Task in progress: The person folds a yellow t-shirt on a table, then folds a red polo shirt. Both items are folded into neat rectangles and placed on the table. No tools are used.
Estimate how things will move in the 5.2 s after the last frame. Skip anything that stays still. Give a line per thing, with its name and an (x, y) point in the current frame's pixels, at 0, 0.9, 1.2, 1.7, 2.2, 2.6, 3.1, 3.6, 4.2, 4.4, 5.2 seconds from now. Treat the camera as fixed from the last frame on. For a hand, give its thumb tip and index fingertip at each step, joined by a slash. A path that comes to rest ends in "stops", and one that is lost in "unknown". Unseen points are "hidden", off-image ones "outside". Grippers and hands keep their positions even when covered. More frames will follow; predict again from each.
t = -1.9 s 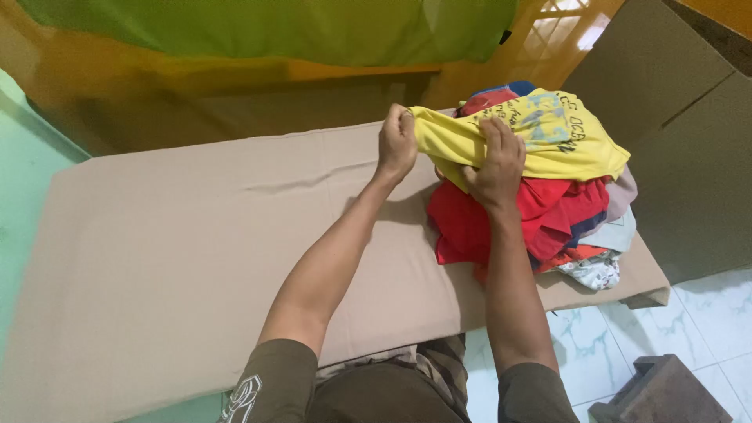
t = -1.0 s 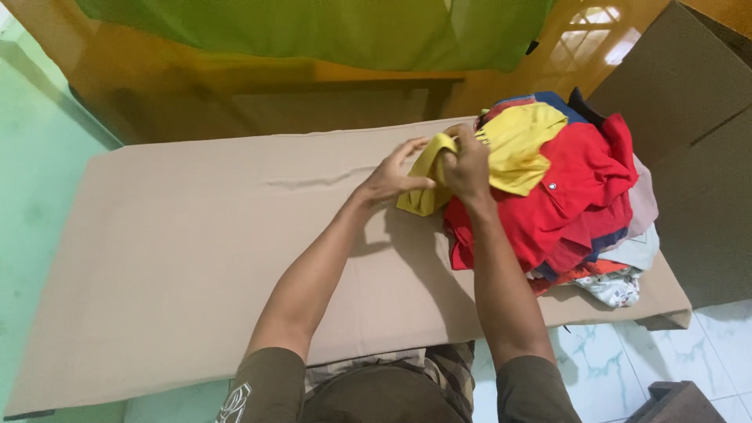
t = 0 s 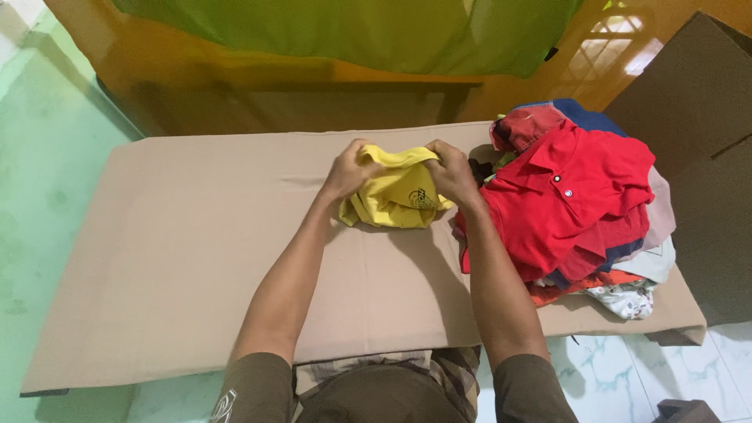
yellow sleeveless t-shirt: (396, 190) (374, 182) (376, 193) (368, 191) (365, 184) (362, 191) (334, 181) (320, 183) (311, 187) (309, 183) (307, 180)
left hand: (386, 168)/(377, 147) (338, 142)/(343, 149) (363, 157)/(357, 136) (347, 151)/(356, 150) (352, 176)/(346, 146) (361, 166)/(363, 164) (294, 135)/(299, 118) (235, 149)/(234, 151) (229, 162)/(225, 160) (245, 162)/(216, 165) (286, 211)/(290, 209)
right hand: (424, 156)/(421, 152) (408, 153)/(405, 147) (395, 152)/(392, 145) (393, 188)/(392, 179) (392, 149)/(390, 141) (364, 171)/(363, 147) (383, 204)/(378, 195) (389, 161)/(390, 161) (378, 161)/(384, 135) (363, 166)/(374, 135) (344, 205)/(340, 205)

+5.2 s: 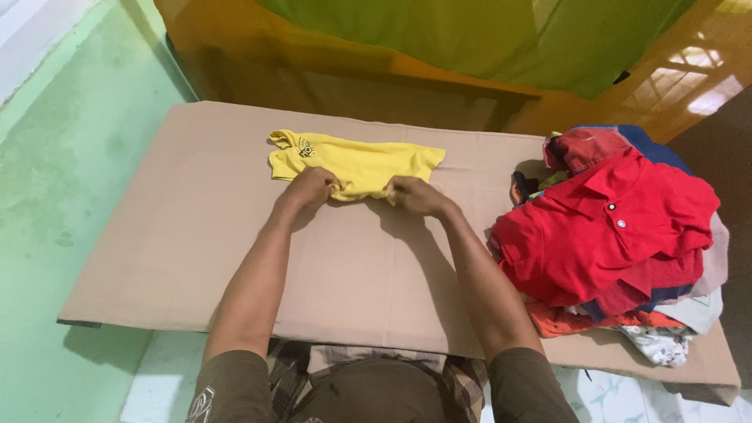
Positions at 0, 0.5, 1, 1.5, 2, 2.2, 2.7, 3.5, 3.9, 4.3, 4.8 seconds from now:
yellow sleeveless t-shirt: (358, 166) (363, 175) (364, 199) (370, 204) stops
left hand: (333, 193)/(337, 191) (335, 187)/(326, 197) (344, 225)/(336, 230) (349, 187)/(348, 174) (340, 163)/(337, 138) (341, 156)/(341, 135) (345, 155)/(343, 149) (344, 156)/(345, 151) (351, 158)/(354, 141) (354, 150)/(355, 150) (349, 152)/(350, 150)
right hand: (391, 196)/(387, 196) (415, 188)/(416, 197) (417, 235)/(422, 239) (426, 182)/(428, 179) (424, 164)/(432, 152) (428, 167)/(428, 161) (436, 156)/(437, 154) (434, 155)/(431, 145) (434, 163)/(430, 145) (440, 149)/(434, 142) (445, 153)/(444, 145)

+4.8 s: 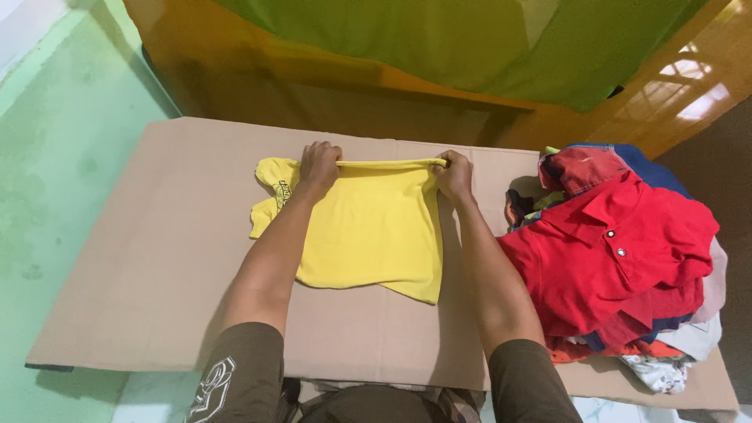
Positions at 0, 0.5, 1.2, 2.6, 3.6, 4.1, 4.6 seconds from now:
yellow sleeveless t-shirt: (362, 224) (362, 221) (361, 217) (362, 217) (361, 205) stops
left hand: (338, 167)/(338, 164) (316, 161)/(311, 154) (316, 152)/(309, 153) (348, 227)/(342, 227) (384, 243)/(389, 249) (361, 248)/(367, 243) (305, 243)/(317, 241)
right hand: (435, 167)/(434, 159) (436, 164)/(437, 160) (440, 165)/(445, 164) (400, 267)/(399, 254) (408, 257)/(407, 253) (436, 243)/(429, 236) (421, 237)/(414, 229)

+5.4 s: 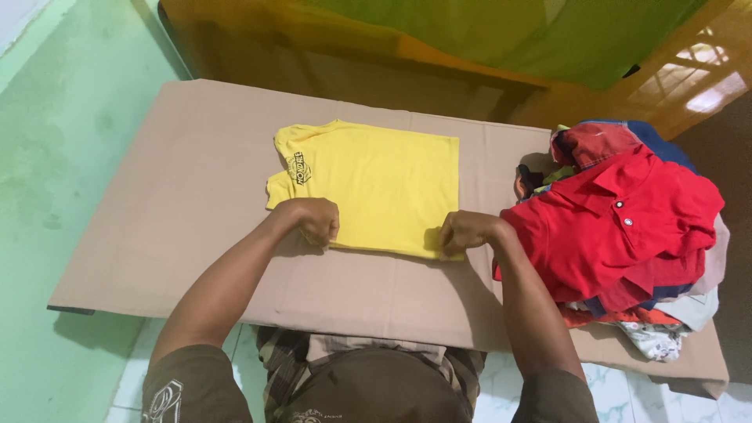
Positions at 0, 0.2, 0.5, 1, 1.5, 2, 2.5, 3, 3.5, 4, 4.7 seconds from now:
yellow sleeveless t-shirt: (370, 189) (371, 194) (367, 192) (367, 192) (367, 192) (359, 187) stops
left hand: (319, 246)/(325, 248) (338, 242)/(332, 239) (362, 196)/(361, 175) (368, 168)/(360, 151) (303, 132)/(301, 119) (282, 127)/(276, 124) (259, 128)/(254, 126) (263, 185)/(259, 179) (238, 194)/(244, 186) (273, 169)/(277, 166) (298, 148)/(282, 136)
right hand: (445, 256)/(440, 255) (442, 226)/(441, 229) (423, 181)/(435, 151) (408, 158)/(419, 142) (393, 151)/(415, 134) (340, 158)/(350, 142) (332, 165)/(342, 139) (304, 192)/(300, 170) (288, 218)/(283, 197) (286, 242)/(287, 228) (304, 233)/(303, 193)

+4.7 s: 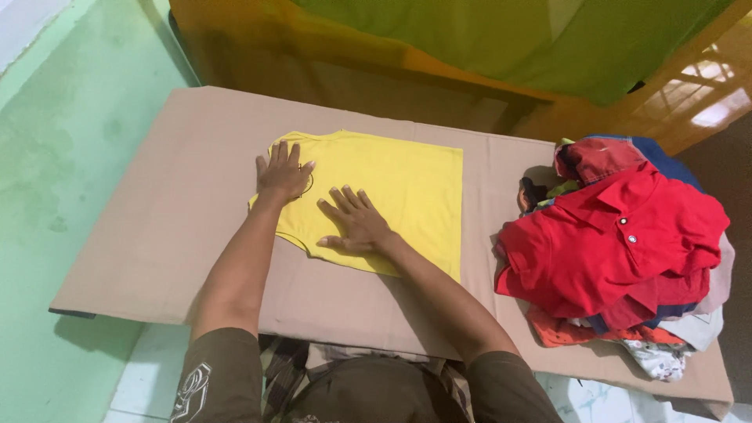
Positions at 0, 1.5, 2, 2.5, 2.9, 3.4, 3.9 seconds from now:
left hand: (312, 159)/(296, 146) (353, 142)/(354, 126) (351, 134)/(351, 133) (342, 144)/(350, 147) (339, 152)/(345, 157) (339, 155)/(343, 157) (309, 141)/(319, 135)
right hand: (317, 243)/(317, 203) (446, 149)/(442, 136) (454, 151)/(454, 148) (462, 157)/(457, 159) (463, 171)/(455, 172) (457, 171)/(452, 172) (452, 174)/(445, 174)

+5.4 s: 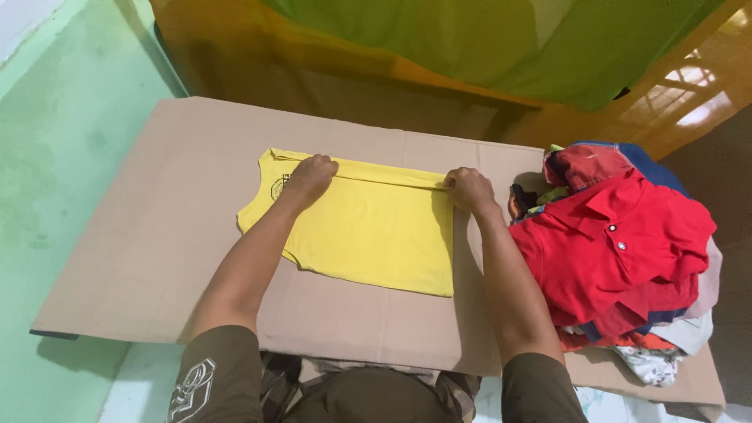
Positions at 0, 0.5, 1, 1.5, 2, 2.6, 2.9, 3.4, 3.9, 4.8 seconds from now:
left hand: (326, 173)/(330, 179) (326, 175)/(328, 183) (311, 167)/(300, 152) (361, 181)/(358, 160) (362, 180)/(351, 164) (342, 173)/(320, 160) (357, 184)/(339, 165) (364, 207)/(359, 185) (391, 287)/(392, 279) (382, 274)/(393, 261)
right hand: (454, 187)/(447, 186) (450, 193)/(442, 193) (407, 195)/(416, 172) (386, 196)/(394, 170) (396, 194)/(410, 174) (406, 193)/(427, 176) (399, 200)/(415, 180) (403, 217)/(413, 194) (422, 261)/(420, 257) (430, 258)/(427, 255)

